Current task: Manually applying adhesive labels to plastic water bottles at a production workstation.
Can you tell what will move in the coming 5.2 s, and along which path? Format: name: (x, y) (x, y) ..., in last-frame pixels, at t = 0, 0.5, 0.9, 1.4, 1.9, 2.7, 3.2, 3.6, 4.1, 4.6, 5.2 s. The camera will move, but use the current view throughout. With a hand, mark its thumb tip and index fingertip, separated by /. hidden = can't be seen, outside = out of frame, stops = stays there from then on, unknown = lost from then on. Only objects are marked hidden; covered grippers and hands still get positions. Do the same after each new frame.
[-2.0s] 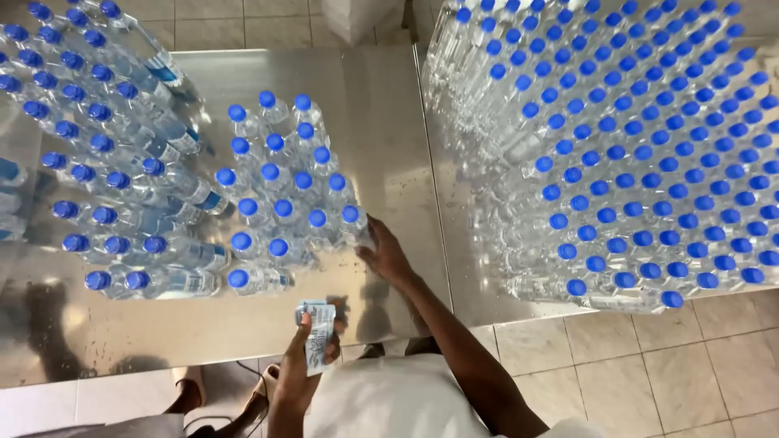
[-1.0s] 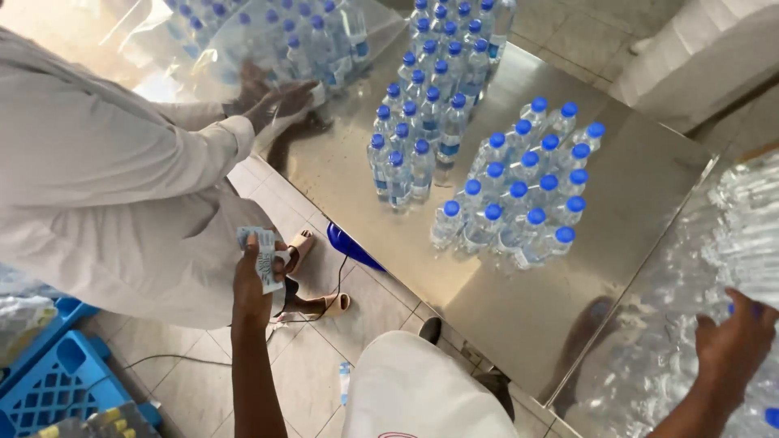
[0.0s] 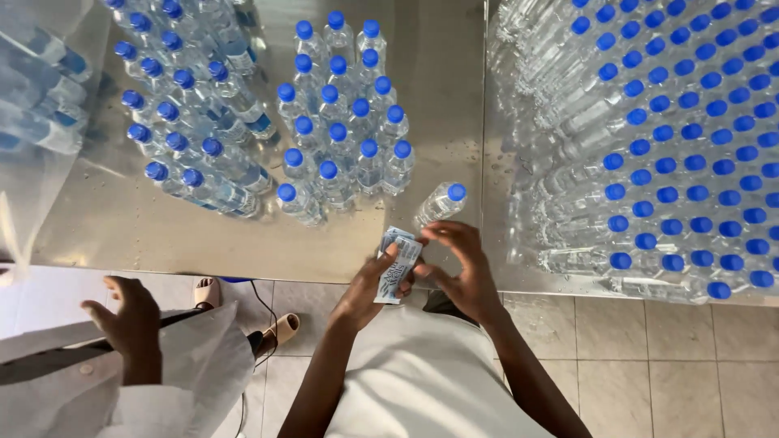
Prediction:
stack of blue and white labels: (397, 264) (417, 270) (390, 267) (377, 260) (367, 274) (366, 266) (377, 265) (372, 269) (371, 270) (353, 278) (355, 265)
clear water bottle with blue cap: (441, 204) (441, 204) (441, 204) (441, 204) (443, 200) (440, 203) (438, 206) (439, 203) (435, 203) (412, 203) (356, 190)
blue and white bottle label: hidden (440, 255) (465, 185) (446, 196) (441, 203) (434, 207) (431, 210) (432, 208) (428, 210) (407, 210) hidden
left hand: (395, 240)/(420, 257) (418, 239)/(441, 268) (382, 244)/(416, 244) (370, 235)/(403, 238) (357, 250)/(391, 250) (356, 245)/(387, 244) (365, 241)/(398, 242) (359, 247)/(390, 246) (363, 248)/(393, 249) (341, 257)/(371, 255) (346, 244)/(375, 242)
right hand: (415, 266)/(423, 233) (454, 245)/(462, 231) (480, 179)/(488, 175) (451, 214)/(466, 190) (429, 216)/(469, 179) (422, 220)/(443, 205) (421, 220)/(445, 212) (419, 222)/(443, 212) (416, 222)/(442, 201) (399, 224)/(421, 204) (453, 184)/(458, 171)

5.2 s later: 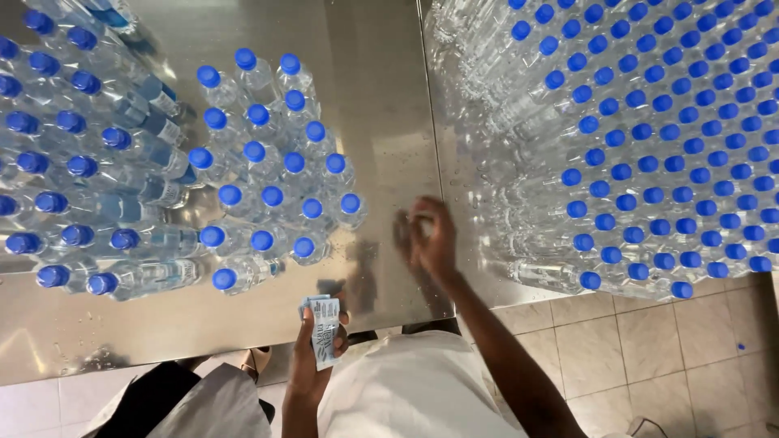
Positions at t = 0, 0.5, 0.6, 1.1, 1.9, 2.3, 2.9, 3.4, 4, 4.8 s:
stack of blue and white labels: (323, 330) (336, 333) (342, 328) (290, 314) (214, 250) (206, 231) (239, 306) (338, 320) (347, 347) (346, 351)
clear water bottle with blue cap: (351, 213) (351, 213) (351, 213) (351, 213) (352, 205) (327, 127) (301, 86) (296, 85) stops
clear water bottle with blue cap: (337, 178) (337, 178) (337, 178) (337, 178) (337, 178) (328, 88) (295, 36) stops
clear water bottle with blue cap: hidden (491, 59) (484, 75) (413, 232) stops
left hand: (308, 311)/(341, 297) (321, 315)/(353, 299) (327, 310)/(356, 298) (269, 306)/(294, 282) (212, 230)/(216, 230) (203, 230)/(222, 218) (229, 299)/(232, 277) (322, 301)/(351, 291) (330, 329)/(357, 312) (328, 335)/(352, 319)
right hand: (414, 217)/(417, 204) (478, 70)/(496, 35) (474, 96)/(484, 66) (424, 251)/(413, 219) (335, 220)/(349, 187) (310, 142)/(350, 101) (298, 122)/(328, 74) (410, 277)/(413, 212) (337, 128)/(345, 101) (295, 117)/(311, 87)

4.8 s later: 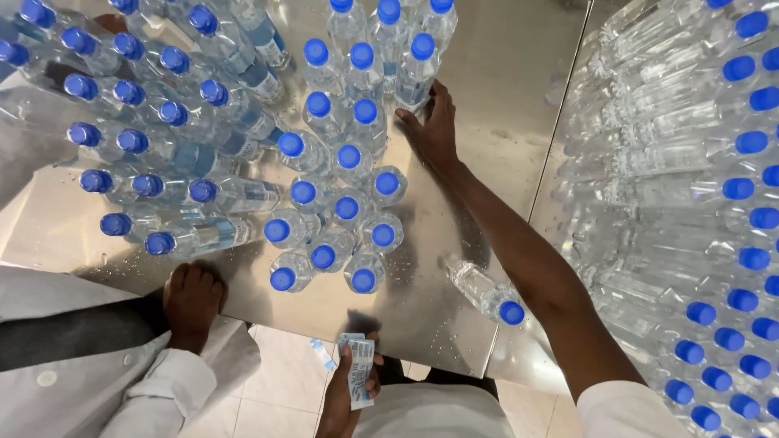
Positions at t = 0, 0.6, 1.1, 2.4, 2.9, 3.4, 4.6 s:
stack of blue and white labels: (358, 369) (417, 359) (408, 399) (372, 356) (377, 350) (370, 344) (345, 352)
clear water bottle with blue cap: (484, 291) (484, 291) (484, 291) (484, 291) (484, 291) (479, 276) (358, 279)
blue and white bottle label: hidden hidden (428, 385) (493, 305) (484, 287) (470, 270) hidden
left hand: (346, 347)/(375, 335) (412, 337)/(450, 338) (419, 382)/(445, 385) (371, 337)/(410, 329) (375, 326)/(410, 318) (366, 324)/(401, 314) (341, 331)/(377, 319)
right hand: (397, 111)/(426, 80) (516, 375)/(512, 354) (427, 385)/(447, 377) (517, 314)/(527, 310) (475, 308)/(519, 287) (454, 286)/(489, 264) (642, 92)/(716, 53)

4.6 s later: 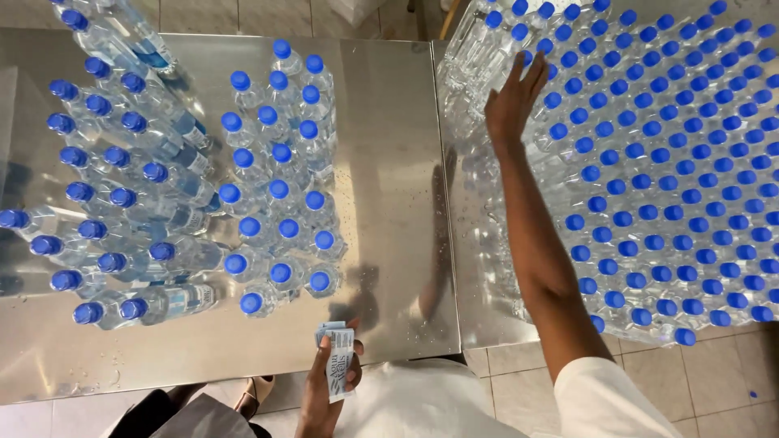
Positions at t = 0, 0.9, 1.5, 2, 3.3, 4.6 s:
stack of blue and white labels: (337, 359) (394, 332) (402, 340) (365, 335) (350, 338) hidden
clear water bottle with blue cap: (509, 75) (427, 263) (425, 265) (425, 265) (425, 250) (324, 172)
blue and white bottle label: hidden hidden (416, 324) (447, 261) (417, 252) hidden
left hand: (327, 339)/(357, 322) (385, 307)/(416, 312) (402, 313)/(429, 329) (354, 312)/(387, 306) (335, 320)/(369, 309) (337, 434)/outside
right hand: (494, 88)/(523, 50) (428, 279)/(434, 228) (420, 317)/(431, 302) (458, 252)/(466, 243) (413, 269)/(432, 246) (451, 129)/(461, 87)

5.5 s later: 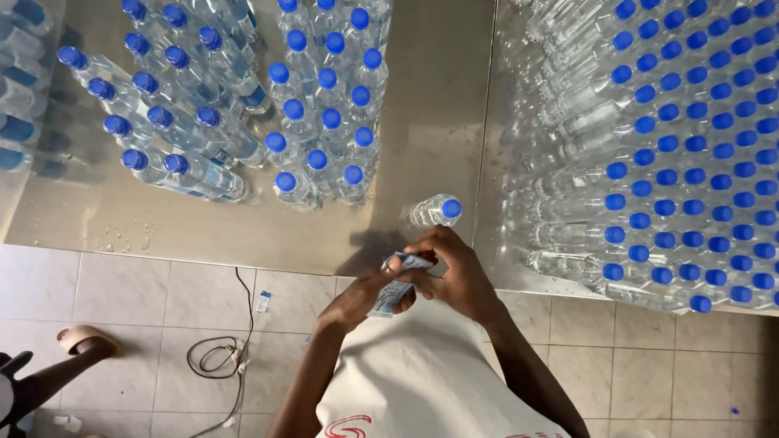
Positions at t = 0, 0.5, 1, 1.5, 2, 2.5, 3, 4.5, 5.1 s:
stack of blue and white labels: (394, 287) (385, 270) (381, 268) (372, 257) (357, 255) (360, 262) (357, 264) (406, 272) (394, 263)
clear water bottle with blue cap: (433, 212) (433, 212) (433, 212) (434, 211) (435, 205) (396, 123) (383, 103) stops
blue and white bottle label: (411, 262) (447, 238) (439, 215) (431, 211) (427, 208) (392, 137) hidden hidden hidden
blue and white bottle label: hidden hidden hidden hidden hidden hidden hidden (426, 254) (465, 186)
left hand: (398, 256)/(421, 272) (379, 242)/(415, 265) (374, 242)/(405, 248) (363, 233)/(395, 237) (345, 233)/(377, 233) (348, 239)/(375, 239) (350, 243)/(373, 242) (412, 248)/(427, 268) (392, 237)/(419, 244)
right hand: (403, 278)/(406, 249) (456, 218)/(462, 209) (454, 220)/(462, 202) (436, 229)/(466, 195) (423, 223)/(446, 204) (388, 156)/(403, 125) outside (415, 259)/(428, 247) (484, 182)/(491, 175)

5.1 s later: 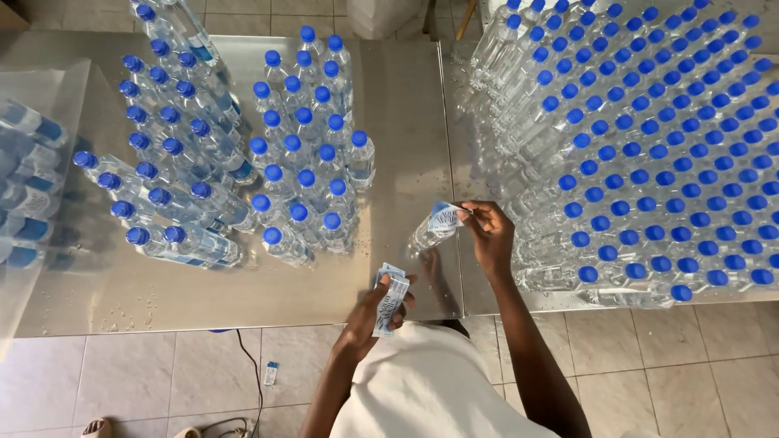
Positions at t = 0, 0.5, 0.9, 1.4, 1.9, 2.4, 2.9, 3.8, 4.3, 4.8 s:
stack of blue and white labels: (389, 299) (392, 299) (379, 295) (374, 292) (365, 295) (354, 300) (350, 304) (395, 296) (404, 317) (382, 311)
clear water bottle with blue cap: (428, 232) (428, 232) (428, 232) (439, 232) (413, 208) (357, 185) stops
clear water bottle with blue cap: hidden hidden hidden hidden hidden (491, 37) (478, 69) (421, 229) stops
blue and white bottle label: (444, 219) (444, 218) (446, 224) (431, 237) (409, 216) hidden hidden hidden hidden hidden
blue and white bottle label: hidden hidden hidden hidden hidden hidden hidden hidden (415, 298) (439, 223)
left hand: (383, 274)/(411, 279) (387, 272)/(414, 282) (371, 272)/(398, 278) (367, 269)/(392, 275) (356, 275)/(383, 278) (347, 279)/(374, 277) (349, 293)/(375, 292) (391, 275)/(418, 282) (406, 291)/(431, 321) (378, 289)/(412, 288)
right hand: (460, 213)/(466, 206) (437, 238)/(468, 211) (437, 240)/(471, 203) (419, 250)/(440, 229) (399, 231)/(414, 209) (475, 125)/(488, 100) (490, 59)/(496, 29) (426, 247)/(432, 210) (415, 299)/(418, 292) (463, 218)/(468, 213)

